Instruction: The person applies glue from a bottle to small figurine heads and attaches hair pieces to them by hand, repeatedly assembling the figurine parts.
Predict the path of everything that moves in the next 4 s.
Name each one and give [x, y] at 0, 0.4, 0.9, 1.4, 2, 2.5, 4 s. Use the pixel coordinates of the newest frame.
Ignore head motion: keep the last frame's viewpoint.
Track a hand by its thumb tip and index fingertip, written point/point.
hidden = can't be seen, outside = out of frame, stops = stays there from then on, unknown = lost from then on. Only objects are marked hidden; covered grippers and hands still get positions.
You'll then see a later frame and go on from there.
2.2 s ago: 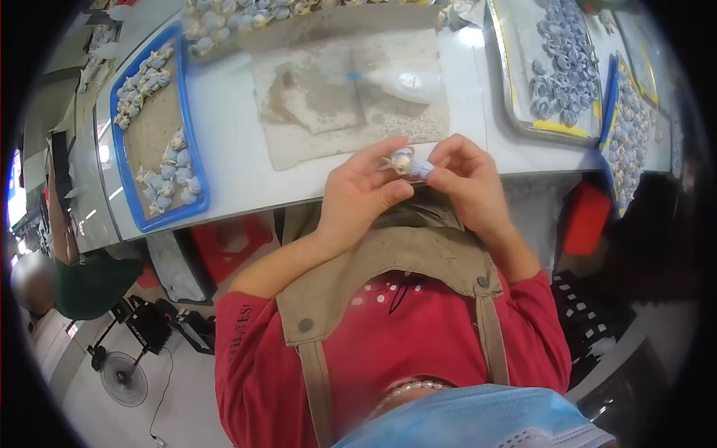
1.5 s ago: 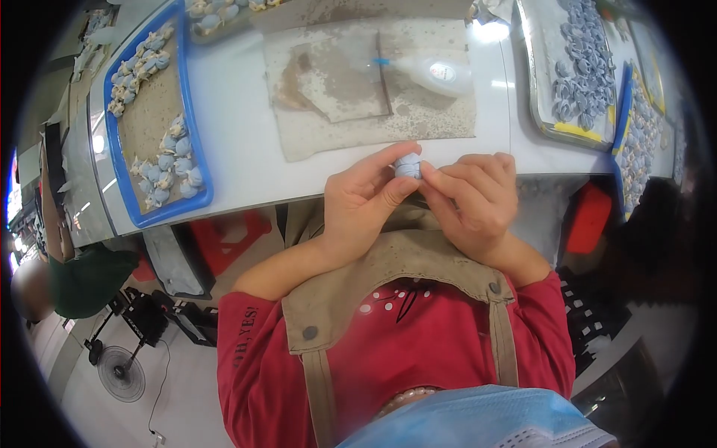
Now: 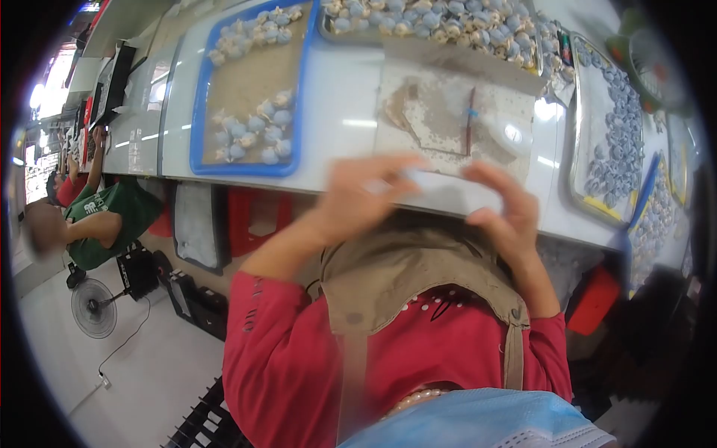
translucent glue bottle with blue nozzle: [507, 131] [507, 131] [511, 134] [546, 184] [524, 214] [528, 215] [514, 129]
small figurine head: [410, 177] [352, 139] [292, 104] [250, 83] stops
pale blue hair piece: [412, 177] [353, 138] [292, 104] [249, 83] stops
small figurine head: hidden hidden [335, 71] [474, 185] [459, 193] [456, 193] [481, 199]
left hand: [411, 185]/[416, 162] [256, 66]/[247, 62] [327, 69]/[335, 49] [475, 193]/[478, 170] [460, 205]/[460, 178] [458, 203]/[458, 179] [480, 208]/[482, 184]
right hand: [469, 206]/[475, 174] [531, 141]/[532, 131] [521, 141]/[529, 122] [550, 186]/[550, 174] [518, 217]/[536, 204] [522, 217]/[539, 206] [598, 154]/[603, 143]

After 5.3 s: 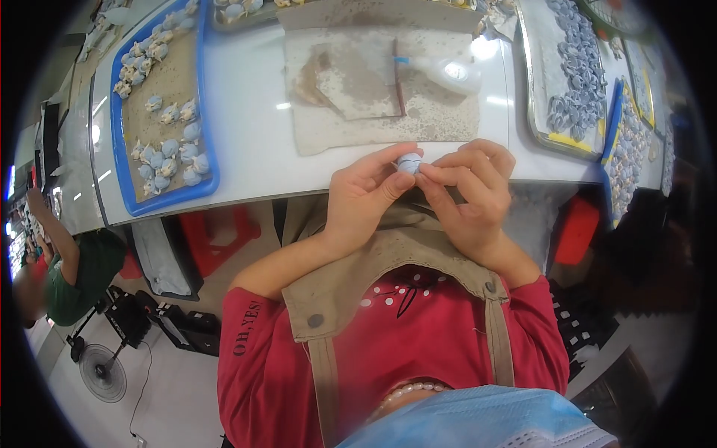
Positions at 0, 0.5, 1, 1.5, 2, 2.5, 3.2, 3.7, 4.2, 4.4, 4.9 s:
translucent glue bottle with blue nozzle: [450, 74] [450, 74] [450, 74] [450, 74] [450, 74] [453, 79] [460, 98] [459, 92] stops
small figurine head: [409, 164] [445, 187] [433, 198] [234, 163] hidden hidden hidden hidden hidden hidden hidden
pale blue hair piece: [409, 168] [446, 192] [433, 202] [234, 164] hidden hidden hidden hidden hidden hidden hidden
small figurine head: hidden hidden hidden hidden hidden hidden [428, 177] [410, 171] [413, 172] [414, 176] [419, 184]
left hand: [408, 174]/[412, 146] [445, 201]/[454, 169] [430, 212]/[440, 187] [265, 149]/[263, 118] [137, 91]/[133, 87] [153, 64]/[147, 55] [432, 189]/[430, 155] [412, 180]/[409, 150] [415, 181]/[412, 153] [418, 185]/[415, 157] [422, 193]/[421, 163]
right hand: [430, 175]/[434, 169] [449, 204]/[441, 158] [433, 213]/[426, 173] [396, 169]/[398, 118] [486, 54]/[482, 46] [479, 86]/[486, 65] [479, 117]/[496, 101] [485, 115]/[497, 92] [487, 115]/[504, 90] [487, 118]/[506, 91] [497, 124]/[524, 90]

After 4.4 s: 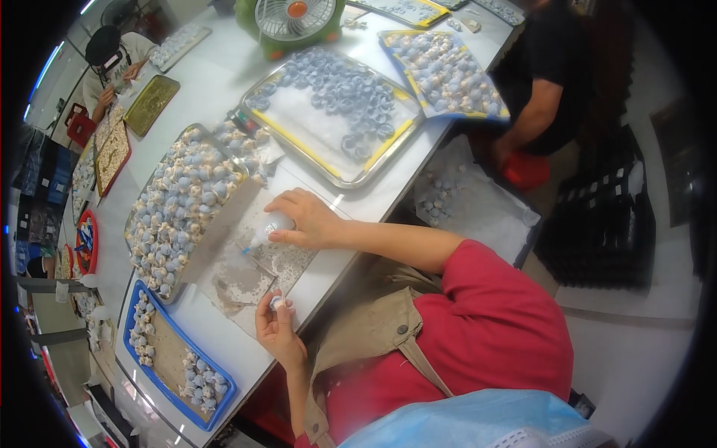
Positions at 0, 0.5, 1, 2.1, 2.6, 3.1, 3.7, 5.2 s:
small figurine head: [278, 304] [284, 304] [290, 301] [297, 294] [296, 289] [295, 289] [290, 293] [301, 281]
left hand: [282, 306]/[271, 295] [288, 307]/[276, 295] [293, 303]/[282, 292] [302, 298]/[288, 288] [302, 291]/[288, 282] [298, 291]/[284, 281] [296, 296]/[283, 286] [308, 280]/[291, 274]
right hand: [275, 239]/[271, 211] [281, 237]/[275, 199] [290, 229]/[285, 194] [479, 27]/[497, 16] [421, 140]/[417, 124] [413, 145]/[410, 139] [407, 149]/[406, 142] [530, 76]/[529, 69]

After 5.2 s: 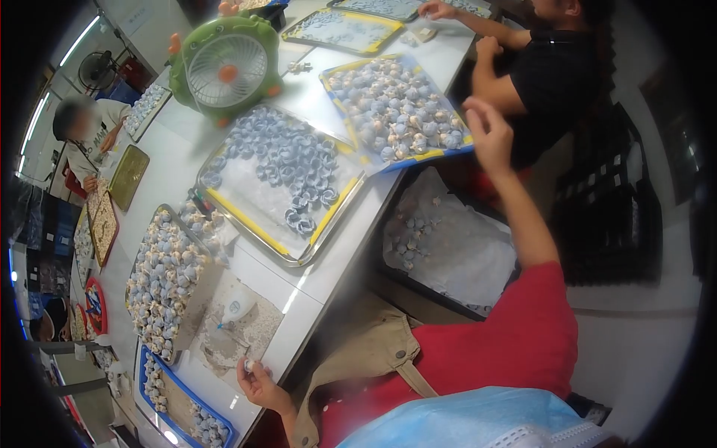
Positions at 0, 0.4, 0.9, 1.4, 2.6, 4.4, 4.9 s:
small figurine head: [250, 366] [251, 372] [246, 366] [247, 366] [261, 370] [273, 370] [274, 370]
left hand: [255, 366]/[242, 360] [256, 373]/[244, 367] [251, 368]/[240, 362] [251, 366]/[239, 360] [265, 370]/[253, 364] [277, 367]/[263, 363] [279, 368]/[264, 363]
right hand: [472, 112]/[471, 102] [356, 216]/[351, 207] [320, 228]/[315, 219] [321, 222]/[316, 215] [342, 223]/[338, 214] [387, 195]/[381, 190] [385, 197]/[379, 191]

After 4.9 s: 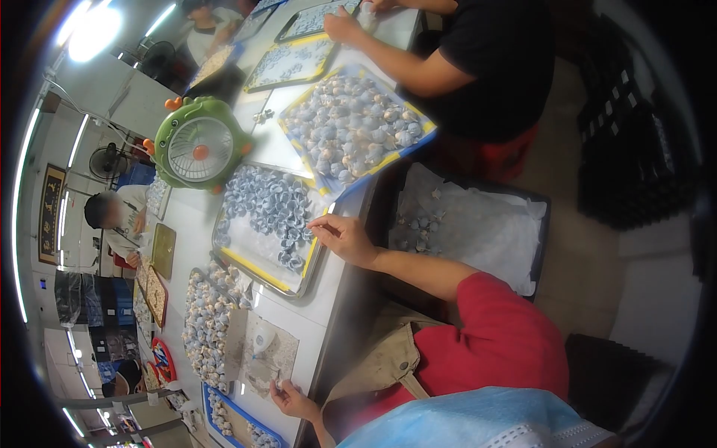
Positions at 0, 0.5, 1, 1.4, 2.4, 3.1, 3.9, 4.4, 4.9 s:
small figurine head: [280, 385] [279, 385] [282, 386] [280, 385] [263, 388] [262, 391] stops
left hand: [283, 383]/[273, 380] [282, 384]/[271, 381] [283, 383]/[274, 381] [282, 384]/[272, 381] [266, 388]/[258, 383] [264, 392]/[257, 386] stops
right hand: [316, 231]/[311, 226] [313, 233]/[309, 228] [316, 233]/[313, 229] [314, 235]/[311, 230] [291, 245]/[287, 241] [287, 250]/[285, 246] [287, 250]/[285, 246] [284, 254]/[281, 249] [284, 256]/[282, 249]

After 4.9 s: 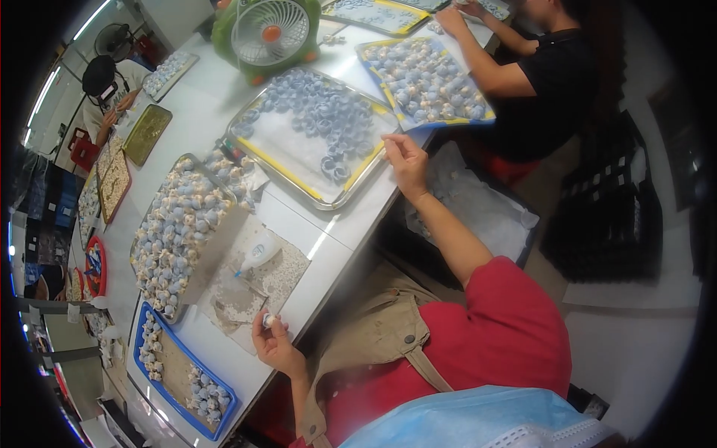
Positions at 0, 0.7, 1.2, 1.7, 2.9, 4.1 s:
translucent glue bottle with blue nozzle: [259, 254] [259, 254] [259, 254] [259, 254] [259, 254] [259, 234]
small figurine head: [271, 320] [273, 325] [272, 323] [269, 322] [302, 322] [252, 331]
right hand: [387, 144]/[384, 138] [392, 146]/[388, 141] [391, 146]/[387, 141] [387, 146]/[383, 140] [423, 145]/[418, 139] [242, 264]/[237, 245]

